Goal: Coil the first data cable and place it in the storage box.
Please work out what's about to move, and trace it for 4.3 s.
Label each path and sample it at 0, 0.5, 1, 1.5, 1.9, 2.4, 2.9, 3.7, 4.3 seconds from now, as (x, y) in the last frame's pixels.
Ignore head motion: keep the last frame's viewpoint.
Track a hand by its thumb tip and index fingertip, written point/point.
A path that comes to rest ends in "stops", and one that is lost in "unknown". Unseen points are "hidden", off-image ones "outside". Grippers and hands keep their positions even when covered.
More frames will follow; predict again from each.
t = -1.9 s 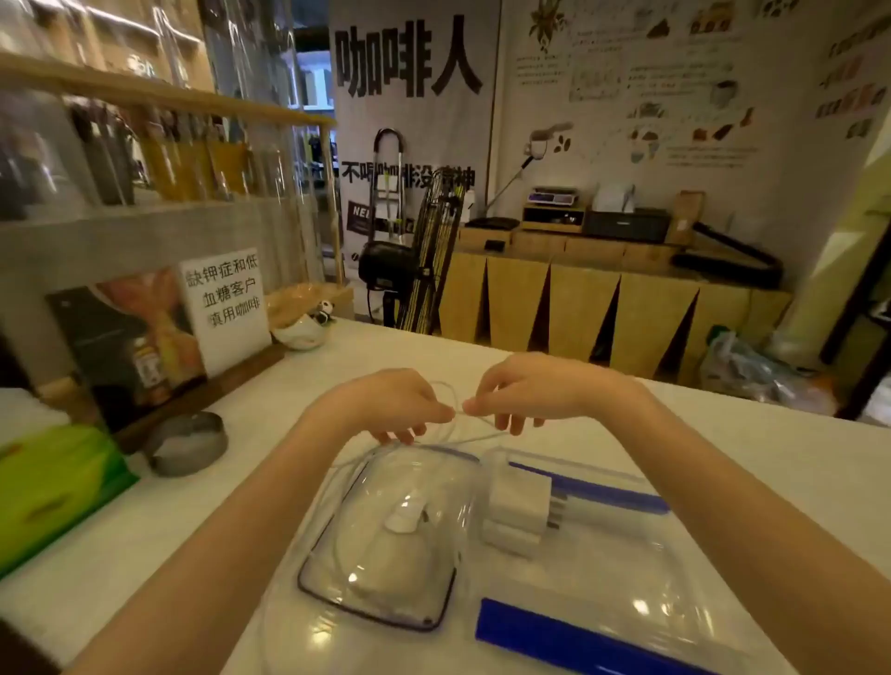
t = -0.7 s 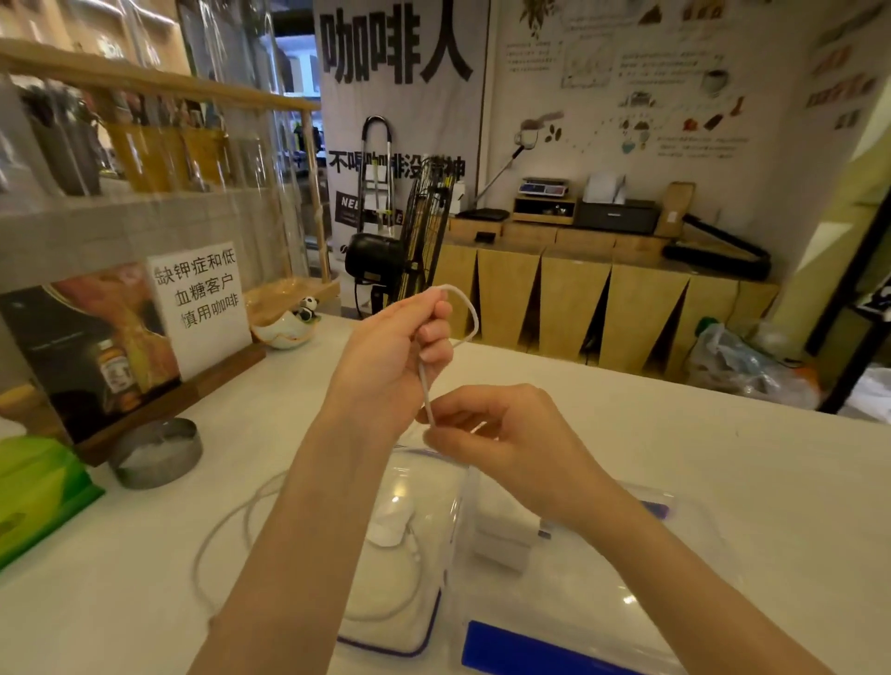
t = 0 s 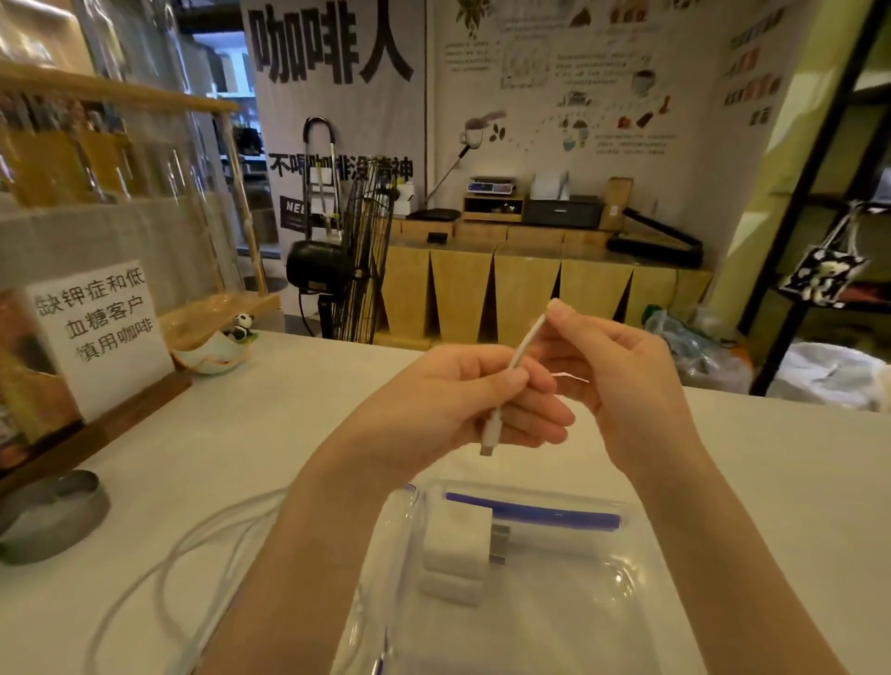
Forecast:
white data cable: (526, 345) (463, 395) (425, 410) (484, 365) (445, 328) (395, 357) (465, 391) (420, 343) (458, 375)
left hand: (531, 373)/(562, 391) (480, 293)/(546, 262) (426, 312)/(464, 294) (487, 329)/(535, 397) (403, 247)/(445, 240) (384, 265)/(433, 281) (498, 335)/(497, 429) (366, 254)/(406, 250) (466, 310)/(476, 378)
right hand: (551, 308)/(529, 321) (449, 399)/(430, 405) (434, 441)/(398, 426) (524, 325)/(512, 304) (442, 375)/(401, 383) (404, 419)/(366, 393) (514, 357)/(477, 322) (419, 412)/(378, 407) (478, 389)/(440, 351)

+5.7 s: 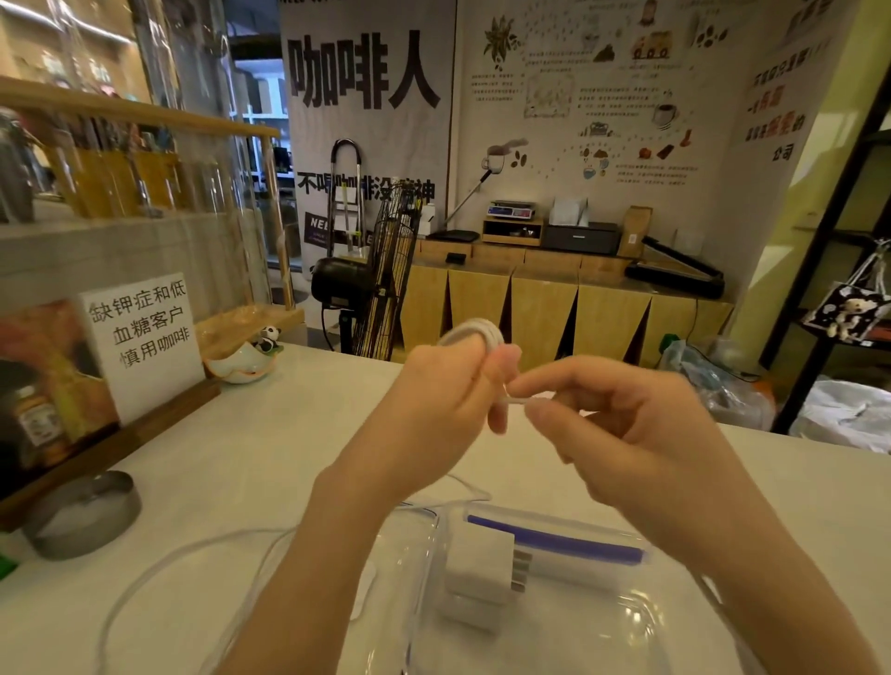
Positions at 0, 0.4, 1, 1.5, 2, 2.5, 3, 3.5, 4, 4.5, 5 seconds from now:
white data cable: (479, 342) (494, 441) (436, 348) (482, 345) (542, 442) (535, 419) (517, 403) (552, 409) (542, 402) (536, 425) (529, 428)
left hand: (516, 344)/(522, 395) (539, 385)/(516, 482) (404, 280)/(460, 293) (508, 342)/(530, 378) (562, 355)/(573, 487) (542, 336)/(553, 394) (575, 399)/(591, 406) (534, 380)/(553, 382) (531, 357)/(544, 397) (543, 378)/(536, 404) (535, 381)/(540, 425)
right hand: (518, 402)/(491, 396) (572, 405)/(527, 390) (466, 434)/(429, 408) (484, 471)/(465, 469) (566, 409)/(536, 398) (533, 384)/(503, 344) (549, 366)/(518, 337) (561, 366)/(535, 342) (556, 356)/(528, 337) (574, 385)/(557, 379) (556, 362)/(539, 366)

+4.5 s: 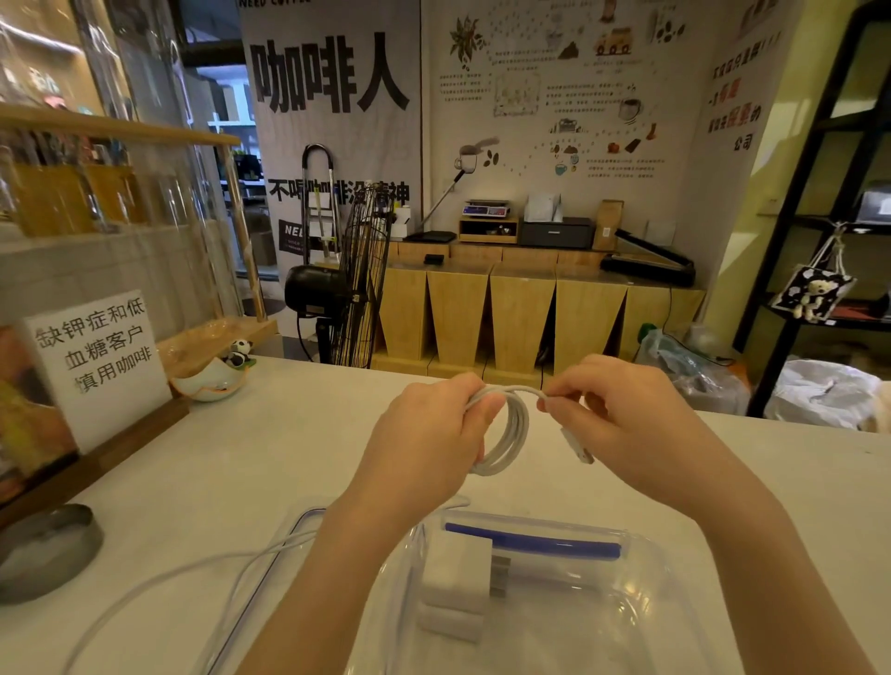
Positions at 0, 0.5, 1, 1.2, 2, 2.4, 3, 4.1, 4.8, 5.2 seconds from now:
white data cable: (504, 429) (496, 432) (485, 399) (501, 395) (483, 396) (507, 414) (493, 428) (516, 398) (530, 391) (522, 390)
left hand: (508, 381)/(502, 407) (500, 384)/(507, 429) (473, 348)/(502, 384) (486, 345)/(520, 381) (465, 347)/(496, 384) (495, 362)/(526, 396) (486, 379)/(511, 412) (490, 357)/(494, 360) (473, 354)/(482, 368) (476, 351)/(506, 352)
right hand: (540, 386)/(523, 380) (519, 364)/(502, 369) (506, 365)/(507, 337) (523, 358)/(482, 377) (555, 357)/(568, 423) (536, 373)/(496, 401) (517, 405)/(513, 434) (526, 367)/(525, 417) (551, 347)/(537, 394) (524, 362)/(518, 394)

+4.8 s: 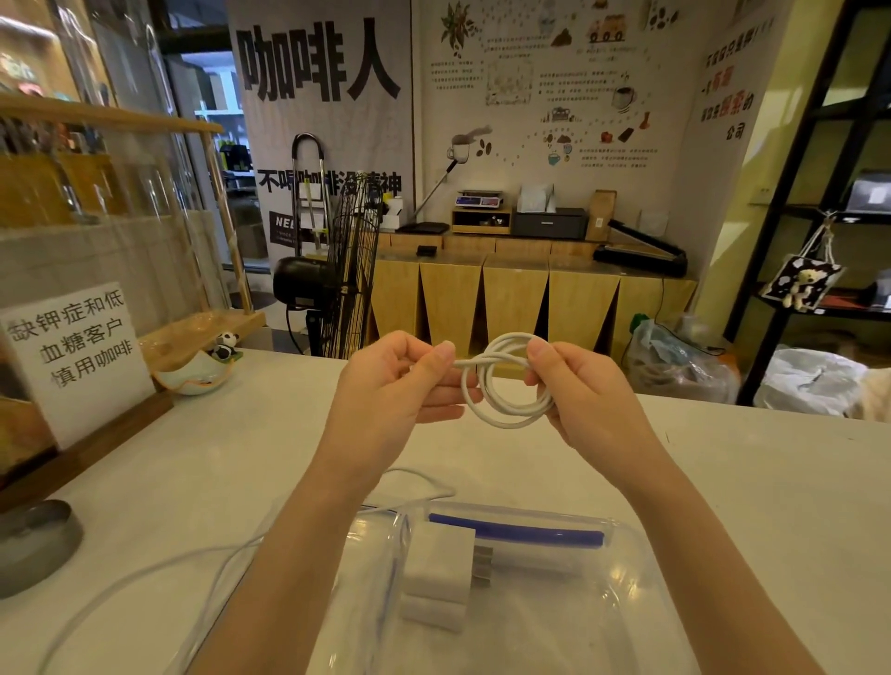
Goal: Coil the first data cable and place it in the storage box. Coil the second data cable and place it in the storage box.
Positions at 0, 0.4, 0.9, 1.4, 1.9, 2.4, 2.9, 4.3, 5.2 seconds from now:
white data cable: (508, 381) (500, 380) (518, 417) (579, 576) (588, 601) (577, 612) stops
white data cable: (237, 547) (237, 547) (237, 547) (237, 547) (237, 547) (237, 547) (237, 547) (157, 530) (371, 342)
left hand: (451, 344)/(460, 359) (454, 341)/(485, 342) (479, 382)/(505, 383) (562, 538)/(546, 557) (556, 560)/(544, 577) (545, 544)/(552, 550) (325, 491)/(346, 483) (202, 499)/(212, 535) (381, 361)/(407, 392)
right hand: (532, 337)/(517, 384) (502, 352)/(496, 385) (515, 384)/(511, 399) (564, 534)/(589, 546) (590, 545)/(600, 530) (551, 519)/(542, 525) (352, 488)/(343, 487) (272, 459)/(265, 465) (435, 326)/(447, 255)

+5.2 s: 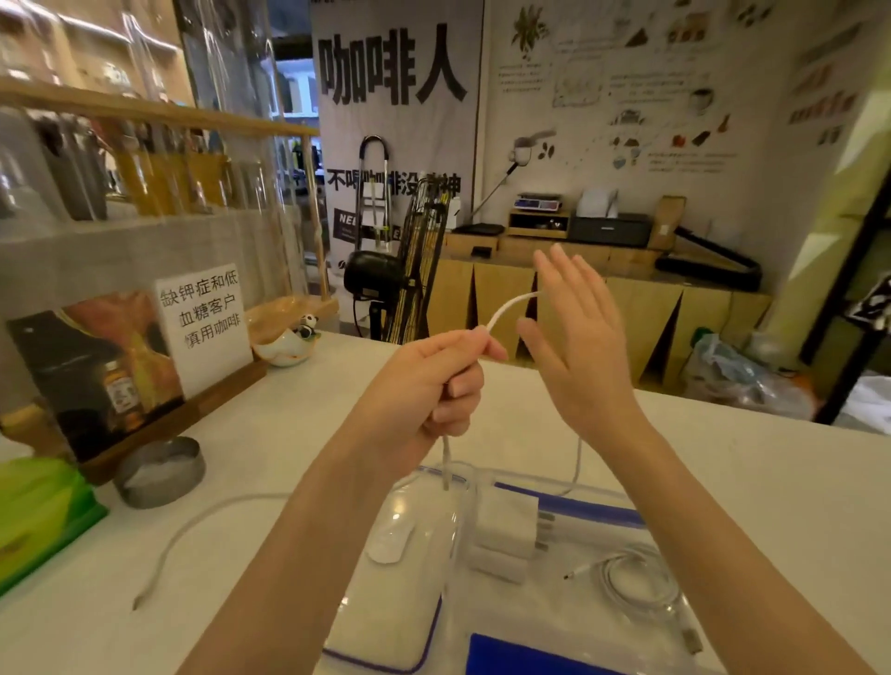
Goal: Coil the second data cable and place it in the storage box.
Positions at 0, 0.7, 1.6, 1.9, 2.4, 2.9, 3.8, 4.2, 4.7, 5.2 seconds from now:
white data cable: (512, 303) (595, 359) (486, 400) (515, 412) (531, 363) (510, 392) (481, 334) (477, 350) (478, 405) (448, 401)
left hand: (484, 333)/(507, 359) (619, 371)/(665, 399) (467, 294)/(512, 305) (522, 331)/(542, 347) (548, 332)/(567, 396) (481, 266)/(505, 301) (500, 323)/(494, 336) (494, 325)/(487, 349) (474, 365)/(462, 412) (445, 376)/(421, 405)
right hand: (521, 311)/(537, 250) (611, 323)/(590, 311) (483, 437)/(460, 409) (523, 423)/(505, 430) (562, 339)/(544, 319) (503, 376)/(478, 361) (494, 386)/(479, 382) (483, 385)/(476, 371) (467, 407)/(469, 376) (450, 409)/(445, 407)

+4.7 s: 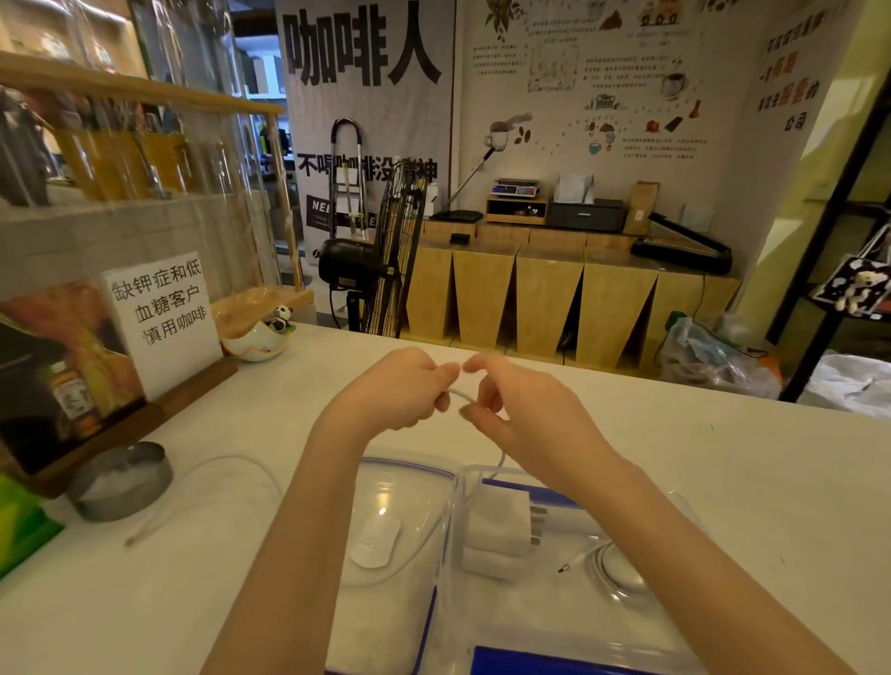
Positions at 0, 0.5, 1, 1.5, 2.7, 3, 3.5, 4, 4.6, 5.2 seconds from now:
white data cable: (466, 398) (434, 394) (423, 254) (499, 283) (471, 339) (452, 365) (445, 310) (390, 325) (475, 375) (492, 326)
left hand: (461, 356)/(450, 407) (430, 368)/(406, 400) (377, 252)/(381, 337) (476, 297)/(491, 340) (485, 288)/(493, 355) (492, 317)/(472, 386) (407, 237)/(426, 252) (344, 227)/(393, 246) (512, 327)/(509, 395) (483, 263)/(509, 280)
right hand: (455, 401)/(456, 367) (436, 402)/(431, 400) (452, 269)/(432, 261) (553, 260)/(527, 248) (469, 326)/(448, 323) (475, 348)/(479, 333) (451, 342)/(416, 342) (418, 376)/(380, 378) (497, 366)/(493, 357) (509, 316)/(479, 315)

